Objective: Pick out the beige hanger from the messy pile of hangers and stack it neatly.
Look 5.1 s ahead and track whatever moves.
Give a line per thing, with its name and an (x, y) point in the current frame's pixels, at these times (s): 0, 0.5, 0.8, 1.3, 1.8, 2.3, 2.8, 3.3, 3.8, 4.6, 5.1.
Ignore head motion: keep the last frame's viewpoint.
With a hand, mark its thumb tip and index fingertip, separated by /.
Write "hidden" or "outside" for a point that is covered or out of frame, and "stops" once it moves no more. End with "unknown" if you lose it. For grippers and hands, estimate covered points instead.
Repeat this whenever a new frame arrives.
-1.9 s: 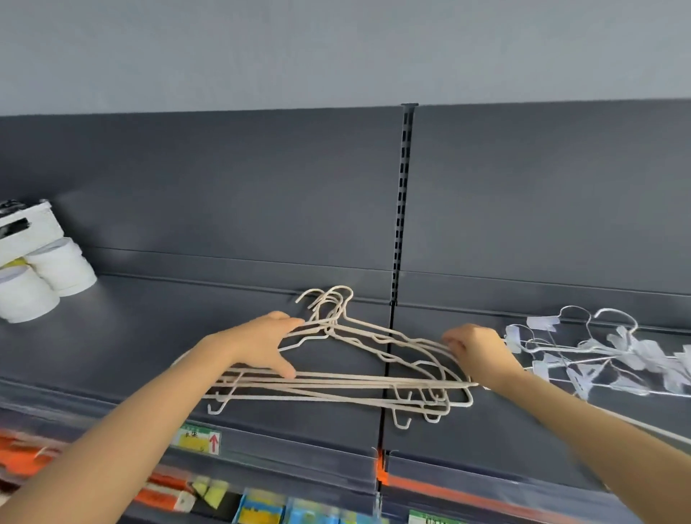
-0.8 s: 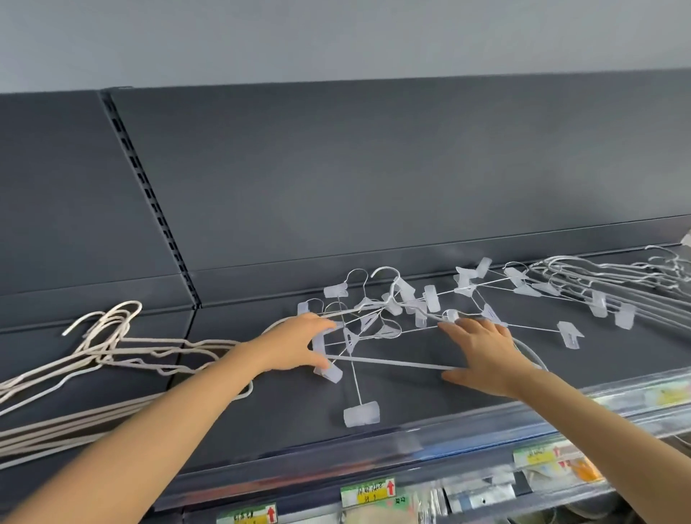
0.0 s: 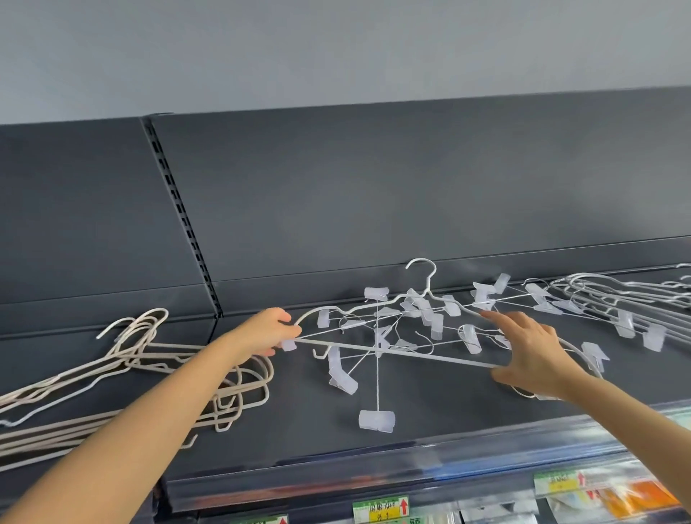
bunch of beige hangers: (113, 389) (113, 389) (113, 389) (113, 389) (113, 389) (113, 389) (113, 389) (113, 389) (113, 389) (106, 403) (112, 410)
single white hanger: (432, 330) (420, 329) (408, 323) (404, 315) (414, 307) (398, 313) (360, 315) (237, 351) (160, 377) (156, 391) (157, 401)
wire hanger with clear clips: (362, 326) (361, 329) (363, 325) (362, 321) (372, 315) (371, 314) (364, 343) stops
left hand: (298, 329)/(296, 319) (288, 343)/(278, 333) (291, 344)/(287, 339) (289, 330)/(285, 327) (294, 315)/(293, 311) (292, 309)/(295, 306) (258, 315)/(264, 318) (114, 344)/(124, 339) (53, 371)/(60, 360) (80, 390)/(81, 372) (70, 398)/(68, 396)
right hand: (492, 373)/(481, 312) (471, 379)/(465, 314) (451, 375)/(447, 313) (450, 370)/(447, 310) (457, 360)/(459, 302) (444, 364)/(446, 301) (411, 369)/(400, 301) (257, 397)/(261, 324) (165, 408)/(173, 337) (140, 402)/(181, 344) (176, 373)/(190, 373)

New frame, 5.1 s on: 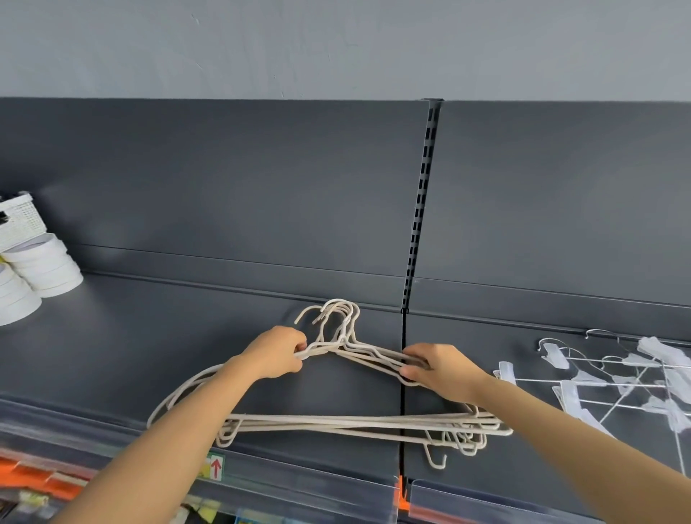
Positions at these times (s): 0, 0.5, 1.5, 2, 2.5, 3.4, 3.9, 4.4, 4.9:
bunch of beige hangers: (333, 386) (337, 383) (305, 311) (260, 285) (249, 297) (253, 290) (253, 292) (251, 292) (245, 291)
single white hanger: (340, 381) (343, 378) (310, 307) (272, 283) (256, 295) (256, 295) (253, 300) (251, 300) (280, 299)
left hand: (294, 363)/(299, 362) (318, 355)/(309, 358) (285, 281)/(287, 275) (251, 263)/(256, 248) (242, 287)/(249, 254) (276, 259)/(269, 246) (272, 235)/(279, 239) (274, 238)/(275, 247) (261, 247)/(276, 251)
right hand: (400, 367)/(406, 370) (396, 365)/(407, 368) (374, 300)/(384, 310) (323, 283)/(324, 268) (305, 313)/(324, 279) (294, 298)/(302, 263) (331, 301)/(357, 282) (307, 308)/(323, 282) (331, 288)/(318, 278)

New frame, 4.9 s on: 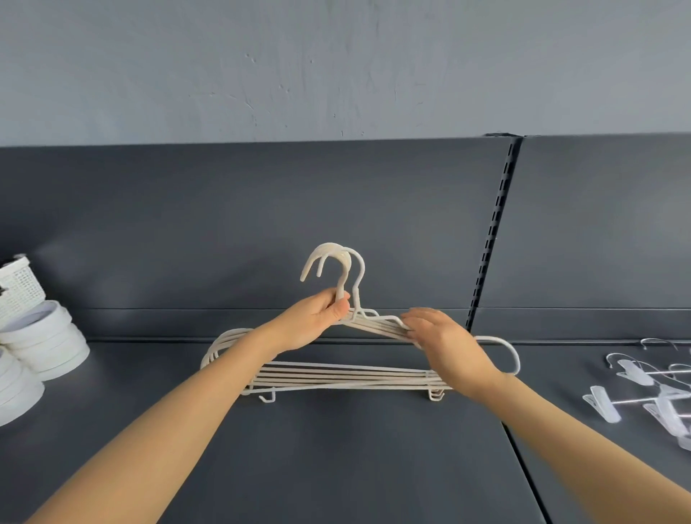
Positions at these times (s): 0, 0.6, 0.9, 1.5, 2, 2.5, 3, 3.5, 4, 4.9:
bunch of beige hangers: (335, 349) (334, 343) (334, 341) (313, 341) (341, 349) (345, 351) (344, 342) (348, 341) (350, 338) (354, 330)
single white hanger: (365, 351) (440, 351) (423, 341) (486, 270) (390, 326) (353, 338) (347, 331) (350, 332) (351, 329) (356, 321)
left hand: (350, 297)/(354, 298) (355, 312)/(349, 307) (354, 314)/(347, 310) (325, 316)/(317, 312) (355, 329)/(355, 304) (338, 345)/(336, 305) (331, 308)/(338, 299) (330, 311)/(333, 279) (316, 318)/(310, 287) (248, 351)/(227, 314)
right hand: (424, 333)/(403, 323) (500, 332)/(493, 337) (462, 313)/(461, 327) (545, 249)/(525, 243) (422, 299)/(406, 299) (369, 353)/(376, 303) (366, 321)/(370, 294) (362, 317)/(370, 284) (368, 321)/(377, 285) (444, 322)/(447, 332)

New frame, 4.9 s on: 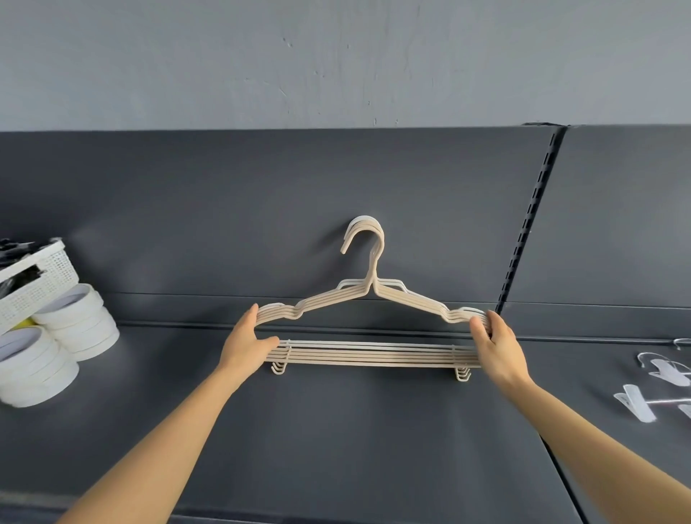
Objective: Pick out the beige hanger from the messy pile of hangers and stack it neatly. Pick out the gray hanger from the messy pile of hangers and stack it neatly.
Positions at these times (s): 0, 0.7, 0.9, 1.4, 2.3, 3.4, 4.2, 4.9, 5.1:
bunch of beige hangers: (371, 322) (345, 320) stops
single white hanger: (373, 313) (347, 312) (347, 312) (347, 312) hidden hidden hidden hidden hidden
left hand: (276, 339)/(255, 302) (443, 383)/(440, 307) (549, 423)/(538, 340) outside outside outside outside outside outside
right hand: (475, 316)/(476, 326) (551, 362)/(571, 335) (658, 409)/(678, 381) outside outside outside outside outside outside

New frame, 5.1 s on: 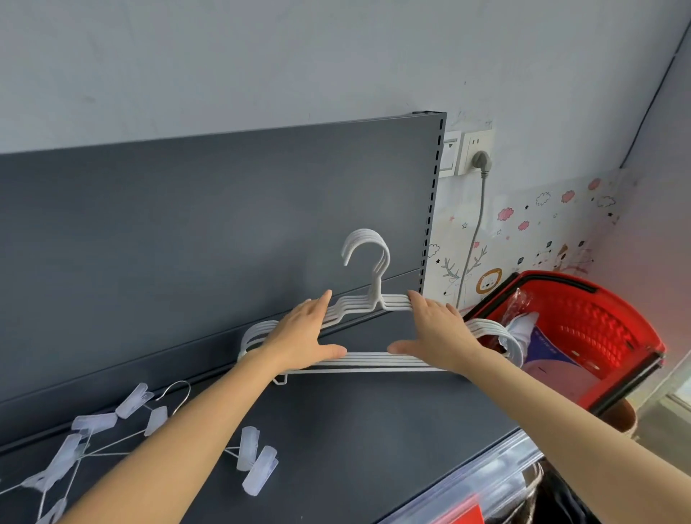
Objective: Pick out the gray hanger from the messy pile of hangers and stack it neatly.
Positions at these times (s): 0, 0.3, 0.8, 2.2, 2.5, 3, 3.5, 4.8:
bunch of gray hangers: (378, 335) (379, 337) (380, 337) (377, 329) (378, 332) (361, 329) (113, 461) hidden
left hand: (347, 347)/(329, 287) (342, 344)/(333, 293) (315, 348)/(299, 321) (295, 331)/(280, 333) (341, 322)/(325, 311) (313, 303)/(295, 317) (64, 461)/outside unknown
right hand: (387, 340)/(409, 293) (389, 342)/(407, 289) (413, 325)/(416, 303) (412, 313)/(417, 299) (411, 320)/(416, 302) (397, 316)/(393, 294) (187, 421)/(184, 391) unknown

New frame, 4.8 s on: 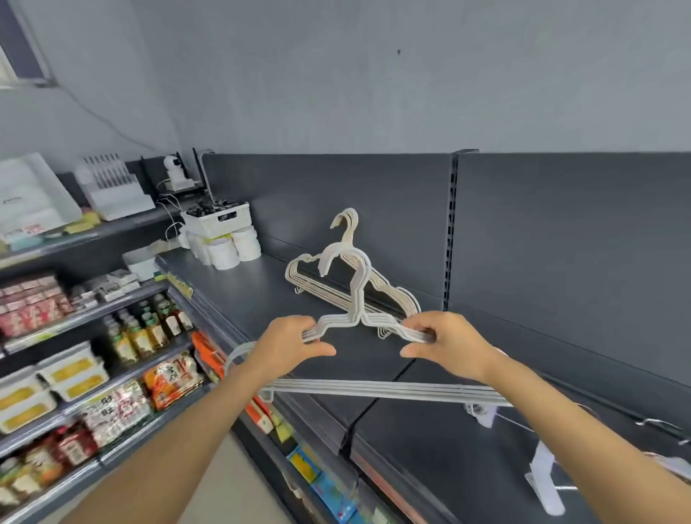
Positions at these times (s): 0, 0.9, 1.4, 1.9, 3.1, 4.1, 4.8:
single white hanger: hidden (354, 275) (354, 275) (354, 275) (354, 275) (343, 271) (336, 267)
bunch of gray hangers: (362, 357) (319, 290) (323, 283) (330, 286) (321, 283) stops
left hand: (336, 347)/(305, 343) (312, 282)/(294, 273) (317, 272)/(303, 266) (318, 275)/(325, 249) (296, 265)/(303, 237) (287, 259)/(294, 254) (287, 257)/(294, 254)
right hand: (400, 351)/(399, 333) (334, 291)/(338, 285) (339, 283)/(345, 276) (359, 298)/(360, 270) (357, 285)/(384, 270) (392, 300)/(410, 301) (391, 297)/(398, 296)

